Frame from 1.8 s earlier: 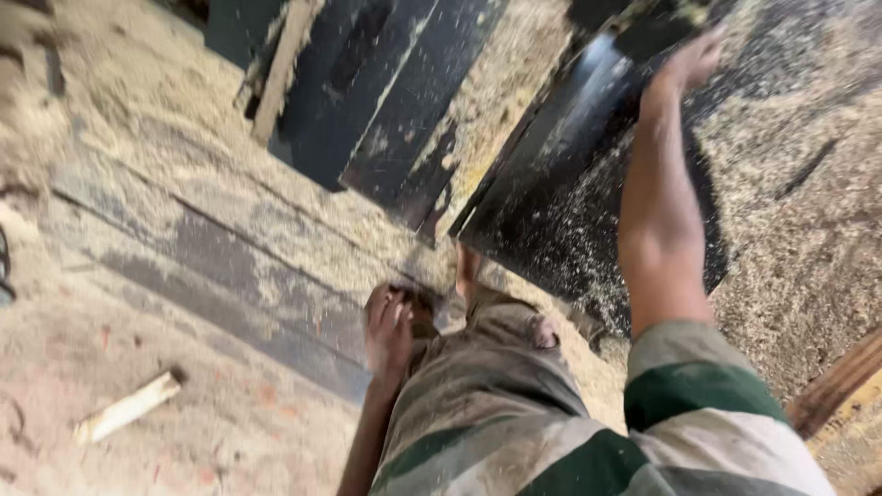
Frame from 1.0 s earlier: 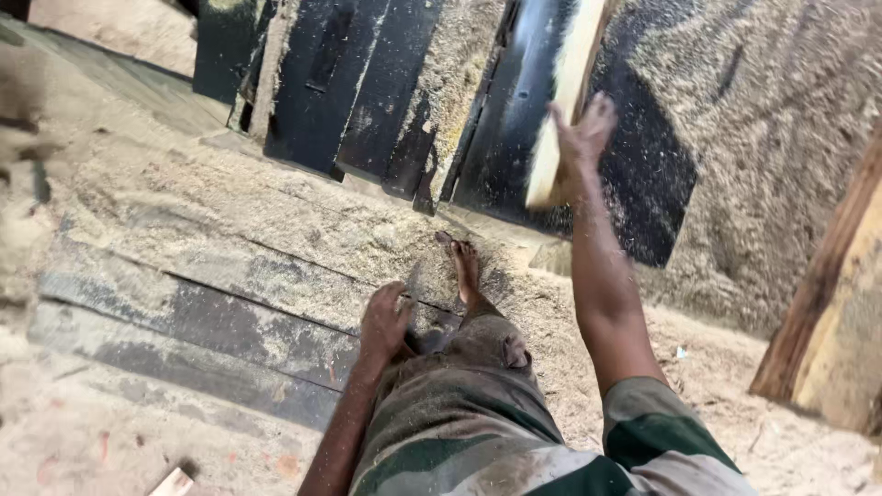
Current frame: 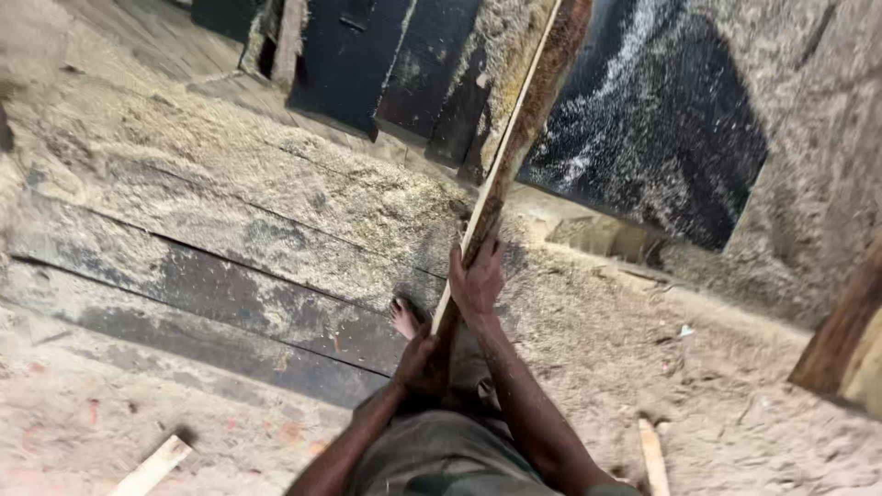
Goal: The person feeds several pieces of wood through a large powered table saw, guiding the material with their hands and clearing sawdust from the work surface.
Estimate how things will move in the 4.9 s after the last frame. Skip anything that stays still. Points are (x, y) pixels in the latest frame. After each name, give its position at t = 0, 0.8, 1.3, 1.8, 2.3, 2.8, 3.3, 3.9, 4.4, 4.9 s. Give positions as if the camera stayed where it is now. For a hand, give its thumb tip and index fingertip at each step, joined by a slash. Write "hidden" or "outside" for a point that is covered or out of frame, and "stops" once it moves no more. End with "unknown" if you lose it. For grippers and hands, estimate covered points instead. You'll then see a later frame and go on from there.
pale narrow plank with bark edge: (507, 158) (536, 74) (528, 77) (529, 56) (545, 10) outside hidden hidden hidden hidden
yellowish plank with dark streaks: hidden hidden hidden hidden hidden hidden hidden outside outside (875, 302)
left hand: (436, 335)/(436, 313) (499, 228)/(474, 178) (506, 226)/(485, 165) (491, 219)/(487, 182) (513, 107)/(514, 60) (479, 113)/(479, 89) (380, 375)/(358, 368) (430, 336)/(419, 323) (456, 328)/(437, 311) (600, 342)/(578, 304)
right hand: (454, 242)/(497, 222) (493, 144)/(520, 142) (513, 127)/(521, 118) (526, 173)/(522, 162) (564, 59)/(559, 59) (505, 168)/(542, 127) (730, 371)/(759, 403) (762, 485)/(718, 453) outside (748, 327)/(728, 317)

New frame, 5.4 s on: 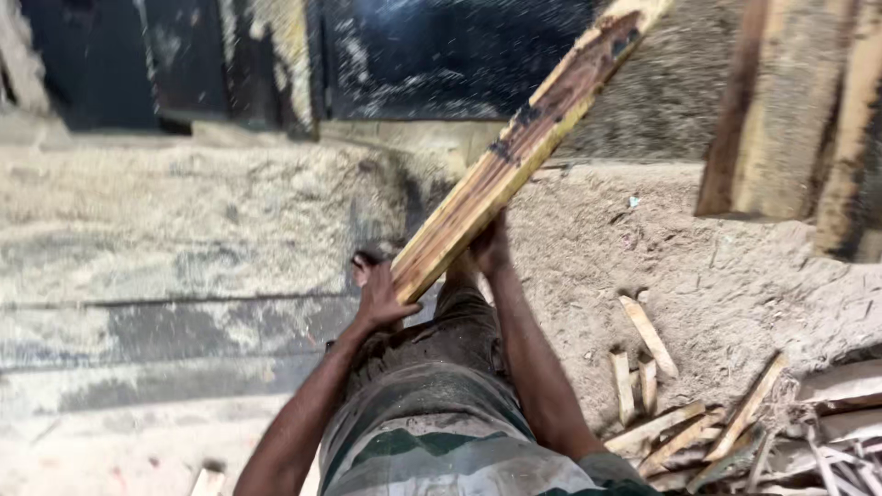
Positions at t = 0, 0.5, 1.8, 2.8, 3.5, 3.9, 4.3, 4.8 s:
yellowish plank with dark streaks: (524, 149) (371, 145) outside outside outside outside outside outside
left hand: (422, 313)/(397, 272) (369, 327)/(361, 318) (320, 160)/(334, 183) (301, 149)/(246, 112) (279, 44)/outside outside outside (253, 137)/(183, 109)
right hand: (501, 213)/(471, 205) (341, 194)/(384, 170) outside (258, 113)/(304, 96) (252, 3)/outside outside (403, 112)/(434, 62) (410, 119)/(443, 67)

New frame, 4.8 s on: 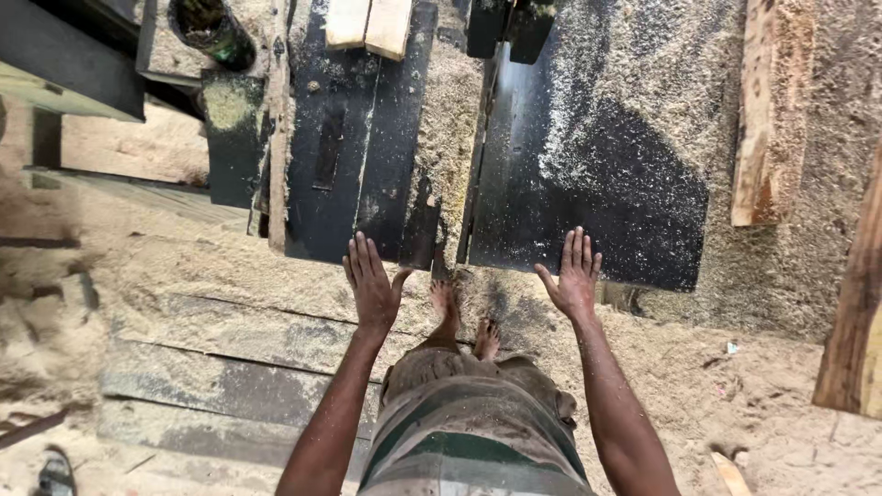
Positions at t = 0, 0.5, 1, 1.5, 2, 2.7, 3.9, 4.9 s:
yellowish plank with dark streaks: (479, 63) (479, 63) (528, 209) (455, 231) (427, 193) (434, 154) (429, 107) hidden
left hand: (411, 267)/(366, 238) (434, 291)/(413, 264) (452, 350)/(439, 327) (439, 396)/(431, 371) (424, 355)/(419, 329) (437, 284)/(395, 268) (441, 170)/(419, 132) (420, 304)/(406, 293)
right hand: (535, 266)/(574, 230) (579, 223)/(600, 214) (485, 260)/(544, 236) (430, 306)/(455, 285) (417, 249)/(447, 234) (419, 167)/(454, 156) (446, 153)/(467, 148) (577, 261)/(578, 252)

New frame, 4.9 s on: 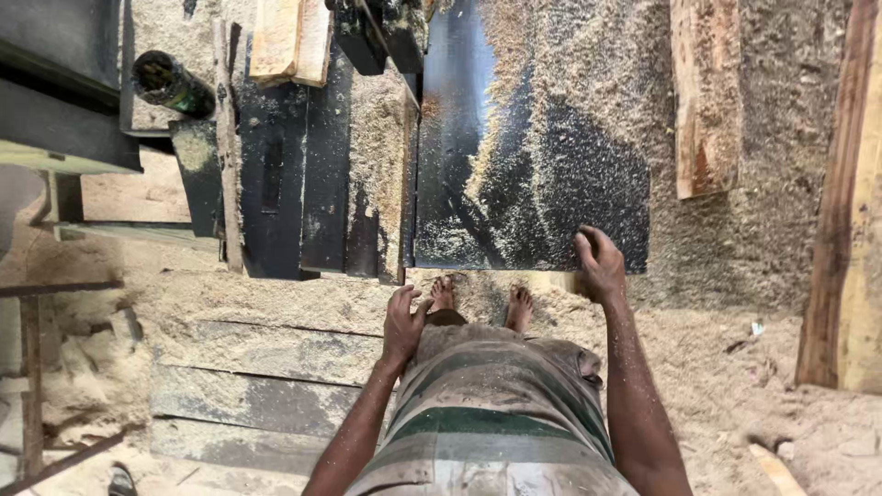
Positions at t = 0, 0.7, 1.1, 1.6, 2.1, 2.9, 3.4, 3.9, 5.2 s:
thick rounded wood slab: (706, 90) (706, 90) (706, 90) (706, 90) (706, 90) (706, 90) (706, 90) (706, 90) (664, 131)
tan plank with brown patch: hidden hidden hidden hidden (538, 55) (435, 260) (444, 151) (464, 134) hidden
left hand: (431, 306)/(420, 298) (435, 381)/(431, 392) (419, 374)/(422, 374) (433, 352)/(434, 356) (411, 351)/(410, 358) (449, 416)/(456, 422) (423, 250)/(432, 259) (456, 242)/(473, 252) (489, 304)/(484, 287)
right hand: (582, 241)/(586, 232) (666, 181)/(753, 150) (582, 134)/(612, 89) (579, 61)/(567, 17) (554, 117)/(596, 68) (435, 355)/(450, 323) (441, 192)/(453, 165) (529, 302)/(539, 285) (644, 205)/(622, 188)

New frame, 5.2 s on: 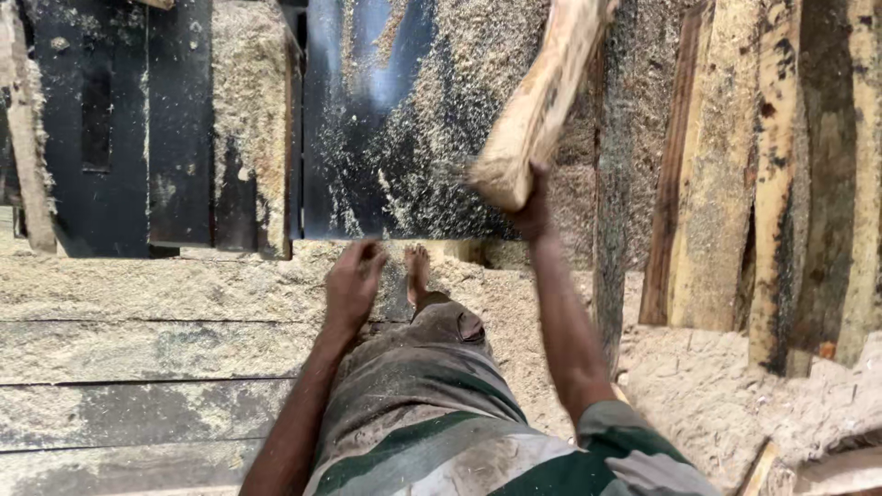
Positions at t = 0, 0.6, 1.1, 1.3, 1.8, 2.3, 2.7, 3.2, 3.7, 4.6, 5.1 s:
thick rounded wood slab: (544, 96) (468, 231) (356, 266) (339, 210) (342, 139) (338, 107) (329, 127) (323, 105) (341, 44) hidden hidden
left hand: (388, 260)/(381, 245) (401, 373)/(378, 325) (337, 387)/(319, 359) (330, 338)/(326, 332) (328, 274)/(300, 257) (340, 187)/(291, 135) (328, 251)/(297, 212) (309, 213)/(281, 181) (302, 115)/(281, 76) (318, 283)/(313, 275) (302, 354)/(298, 347)
right hand: (527, 163)/(504, 153) (445, 310)/(444, 308) (342, 311)/(369, 288) (326, 259)/(347, 236) (331, 188)/(350, 170) (340, 108)/(361, 97) (326, 192)/(348, 173) (327, 173)/(345, 155) (332, 67)/(347, 52) outside (353, 200)/(365, 171)

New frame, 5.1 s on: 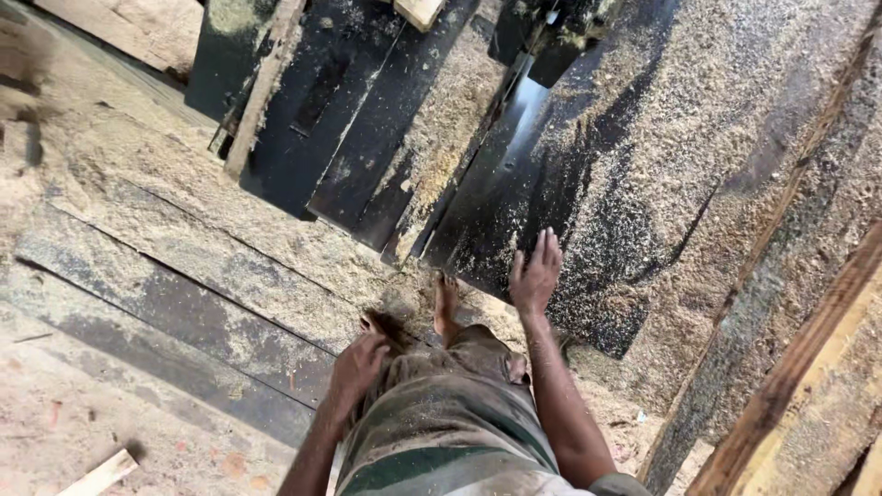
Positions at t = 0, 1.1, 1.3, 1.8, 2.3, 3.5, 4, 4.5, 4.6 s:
thick rounded wood slab: hidden (429, 151) (430, 129) (444, 131) (473, 112) (532, 69) (565, 73) (620, 79) (620, 79)
left hand: (385, 345)/(382, 336) (406, 308)/(395, 315) (411, 279)/(405, 293) (437, 248)/(391, 244) (416, 264)/(420, 234) (434, 230)/(441, 214) (364, 328)/(362, 319) (431, 317)/(432, 305) (429, 324)/(430, 313)
right hand: (523, 242)/(547, 225) (417, 240)/(476, 237) (427, 213)/(483, 213) (452, 191)/(498, 185) (456, 236)/(470, 222) (565, 80)/(573, 72) (538, 219)/(550, 200) (573, 216)/(573, 209) (582, 203)/(587, 196)

